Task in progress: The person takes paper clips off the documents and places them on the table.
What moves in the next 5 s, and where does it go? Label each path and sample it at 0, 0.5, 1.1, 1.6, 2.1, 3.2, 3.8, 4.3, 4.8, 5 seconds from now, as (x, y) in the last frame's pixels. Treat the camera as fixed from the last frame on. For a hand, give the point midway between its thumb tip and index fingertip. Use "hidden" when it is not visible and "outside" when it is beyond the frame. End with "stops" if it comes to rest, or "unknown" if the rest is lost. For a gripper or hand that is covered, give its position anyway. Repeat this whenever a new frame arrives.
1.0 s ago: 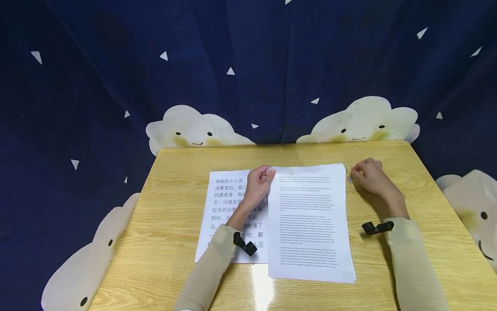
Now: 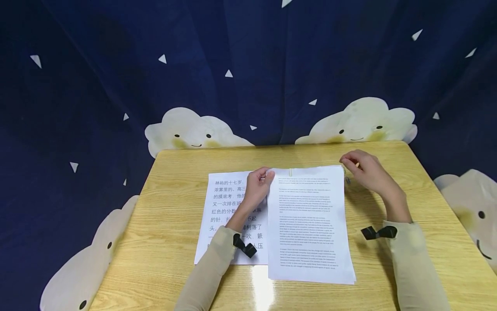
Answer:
yellow paper clip: (290, 173) (290, 173) (292, 173) (293, 172) (297, 174) (301, 176) stops
stack of white sheets with small print: (308, 223) (308, 224) (310, 224) (311, 225) (313, 227) (316, 230) stops
left hand: (278, 171) (278, 171) (278, 172) (281, 172) (283, 174) (286, 174) stops
right hand: (343, 162) (336, 164) (334, 167) (326, 168) (315, 170) (304, 174) stops

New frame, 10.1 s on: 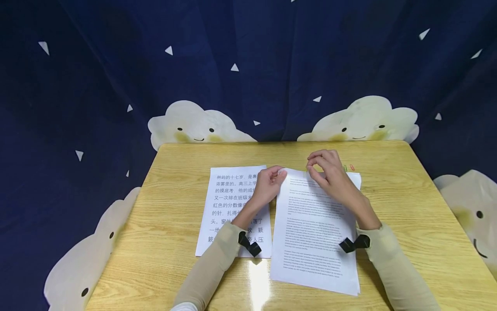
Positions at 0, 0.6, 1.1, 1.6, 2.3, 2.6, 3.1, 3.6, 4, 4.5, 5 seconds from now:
yellow paper clip: (308, 168) (311, 167) (317, 164) (328, 160) (336, 158) (341, 158) (345, 157) (350, 157) (351, 160) (352, 163) (354, 167)
stack of white sheets with small print: (317, 228) (316, 226) (313, 224) (313, 222) (311, 219) (311, 217) stops
left hand: (290, 172) (289, 171) (286, 170) (284, 169) (281, 168) stops
right hand: (310, 169) (313, 167) (319, 165) (330, 159) (339, 157) (343, 156) (348, 154) (353, 155) (354, 157) (354, 162) (356, 165)

